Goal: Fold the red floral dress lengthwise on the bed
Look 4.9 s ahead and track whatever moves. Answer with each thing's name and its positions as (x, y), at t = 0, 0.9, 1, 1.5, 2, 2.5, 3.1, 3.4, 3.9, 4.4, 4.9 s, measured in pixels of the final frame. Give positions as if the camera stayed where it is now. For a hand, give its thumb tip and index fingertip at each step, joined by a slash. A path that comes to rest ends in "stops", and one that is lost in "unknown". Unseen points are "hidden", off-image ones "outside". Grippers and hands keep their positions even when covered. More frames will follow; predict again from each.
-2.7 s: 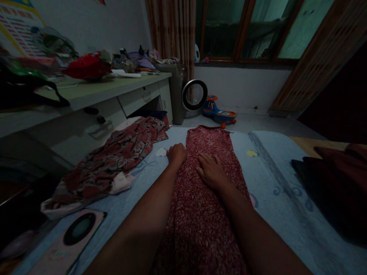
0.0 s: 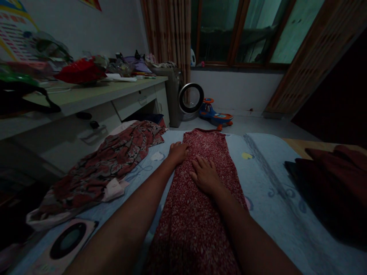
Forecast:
left hand: (187, 151)/(190, 147) (194, 145)/(195, 142) (196, 147)/(196, 142) (196, 149)/(197, 146) (198, 154)/(199, 149) (200, 157)/(201, 151) (204, 177)/(204, 164) (208, 180)/(207, 167) (207, 181)/(206, 168) (204, 208)/(209, 195) (210, 216)/(208, 195)

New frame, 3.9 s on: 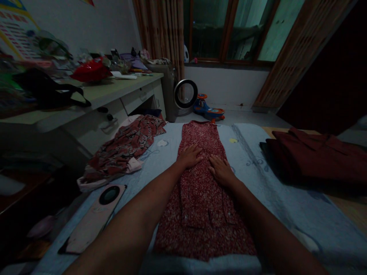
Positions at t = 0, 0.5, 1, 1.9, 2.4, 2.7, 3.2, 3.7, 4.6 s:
left hand: (203, 158)/(202, 150) (201, 174)/(204, 167) (205, 178)/(203, 167) (208, 182)/(203, 167) (207, 180)/(203, 167) (206, 181)/(203, 167) (208, 186)/(204, 167) unknown
right hand: (210, 168)/(209, 158) (203, 186)/(204, 172) (210, 189)/(209, 175) (206, 227)/(199, 212) (215, 188)/(206, 180) (213, 197)/(205, 193) (218, 183)/(209, 183) (213, 173)/(211, 165) (209, 177)/(211, 160)

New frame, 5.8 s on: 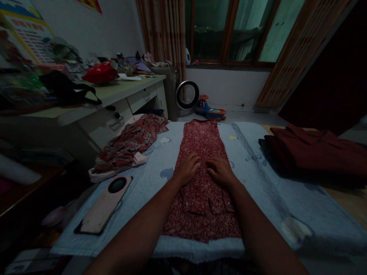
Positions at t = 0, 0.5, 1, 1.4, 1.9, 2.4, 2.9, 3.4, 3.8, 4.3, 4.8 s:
left hand: (199, 164)/(201, 159) (188, 165)/(193, 163) (186, 163)/(189, 161) (184, 161)/(187, 157) (186, 153)/(189, 151) (186, 147)/(188, 146) (184, 162)/(189, 158) (179, 177)/(187, 172) (187, 191)/(193, 183) (191, 191)/(190, 187) (193, 197)/(192, 187)
right hand: (209, 168)/(206, 163) (209, 167)/(207, 164) (193, 168)/(191, 159) (193, 168)/(191, 160) (193, 169)/(192, 159) (193, 169)/(192, 159) (193, 169)/(191, 160) (193, 168)/(192, 159) (191, 171)/(192, 159) (194, 167)/(192, 160) (197, 174)/(194, 168)

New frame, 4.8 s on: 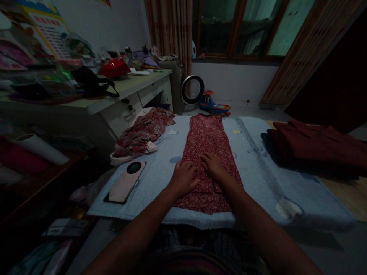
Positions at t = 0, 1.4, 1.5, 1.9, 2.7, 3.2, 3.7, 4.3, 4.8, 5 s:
left hand: (198, 180)/(198, 172) (211, 194)/(219, 188) (210, 194)/(218, 187) (210, 194)/(218, 189) (212, 201)/(218, 189) (212, 200)/(218, 188) (212, 200)/(218, 188) (221, 210)/(222, 191) (223, 192)/(223, 186) (222, 193)/(225, 185)
right hand: (203, 162)/(200, 157) (202, 166)/(200, 157) (201, 165)/(200, 157) (202, 159)/(201, 156) (202, 166)/(203, 155) (204, 157)/(204, 151) (211, 157)/(208, 152) (213, 167)/(212, 160) (218, 166)/(213, 161) (218, 169)/(214, 161)

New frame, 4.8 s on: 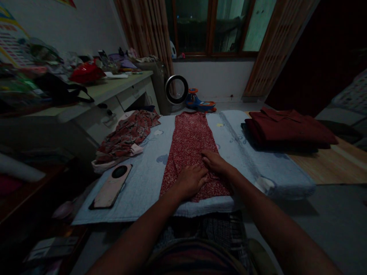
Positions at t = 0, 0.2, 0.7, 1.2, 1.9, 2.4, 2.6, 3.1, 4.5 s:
left hand: (208, 180)/(208, 175) (207, 182)/(210, 175) (205, 183)/(211, 176) (207, 183)/(213, 177) stops
right hand: (203, 159)/(199, 154) (203, 161)/(199, 154) (203, 155)/(201, 152) (207, 154)/(204, 151) (205, 158)/(206, 148) (210, 151)/(208, 149) (207, 156)/(208, 150) (212, 149)/(213, 145) (199, 153)/(200, 145)

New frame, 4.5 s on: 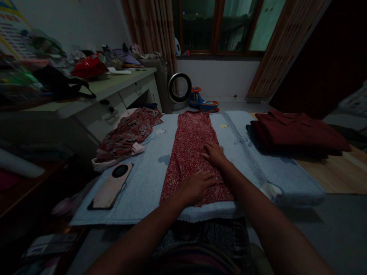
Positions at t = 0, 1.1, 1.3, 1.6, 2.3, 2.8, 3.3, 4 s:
left hand: (209, 186)/(219, 182) (209, 187)/(219, 182) (207, 187)/(219, 182) (208, 188)/(218, 182) (208, 188)/(219, 182) (200, 177)/(207, 173) (178, 172)/(184, 173) (178, 156)/(181, 156)
right hand: (202, 154)/(203, 146) (201, 152)/(203, 143) (201, 148)/(202, 141) (201, 152)/(203, 142) (202, 154)/(204, 142) (201, 157)/(198, 153) (184, 184)/(178, 179) (184, 185)/(178, 179)

